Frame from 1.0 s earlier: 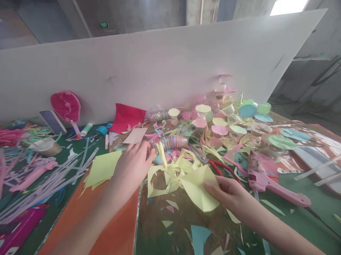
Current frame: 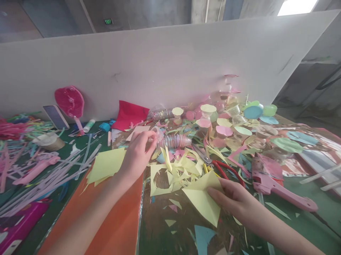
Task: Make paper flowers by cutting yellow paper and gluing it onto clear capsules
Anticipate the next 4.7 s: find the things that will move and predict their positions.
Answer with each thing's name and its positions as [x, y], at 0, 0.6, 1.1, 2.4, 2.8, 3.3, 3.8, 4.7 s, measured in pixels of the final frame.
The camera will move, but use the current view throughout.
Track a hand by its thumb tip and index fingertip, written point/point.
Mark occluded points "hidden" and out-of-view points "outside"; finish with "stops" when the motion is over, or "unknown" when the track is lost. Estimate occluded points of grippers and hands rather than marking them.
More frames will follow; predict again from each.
yellow paper piece: [205, 196] [207, 200] [213, 203] [217, 203] stops
clear plastic capsule: [157, 135] [177, 145] [181, 149] [203, 174] [200, 175] [198, 176] [199, 178] [201, 179]
left hand: [154, 140]/[156, 137] [168, 158]/[179, 154] [169, 158]/[178, 158] [197, 198]/[205, 190] [196, 197]/[204, 190] [193, 191]/[198, 186] [192, 195]/[201, 188] [188, 178]/[196, 180]
right hand: [206, 187]/[212, 202] [206, 192]/[204, 186] [208, 189]/[212, 200] [209, 179]/[220, 194] [215, 175]/[212, 180] [211, 177]/[213, 185] [215, 179]/[218, 187] [210, 179]/[209, 184]

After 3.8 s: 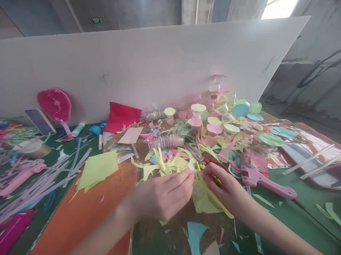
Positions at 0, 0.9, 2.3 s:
yellow paper piece: [206, 198] [206, 198] [204, 190]
clear plastic capsule: [190, 177] [192, 177] [180, 160]
left hand: [183, 194]/[191, 186] [179, 177]/[187, 179] [173, 169]/[174, 152]
right hand: [205, 176]/[208, 184] [200, 177]/[200, 182] [204, 180]/[198, 181]

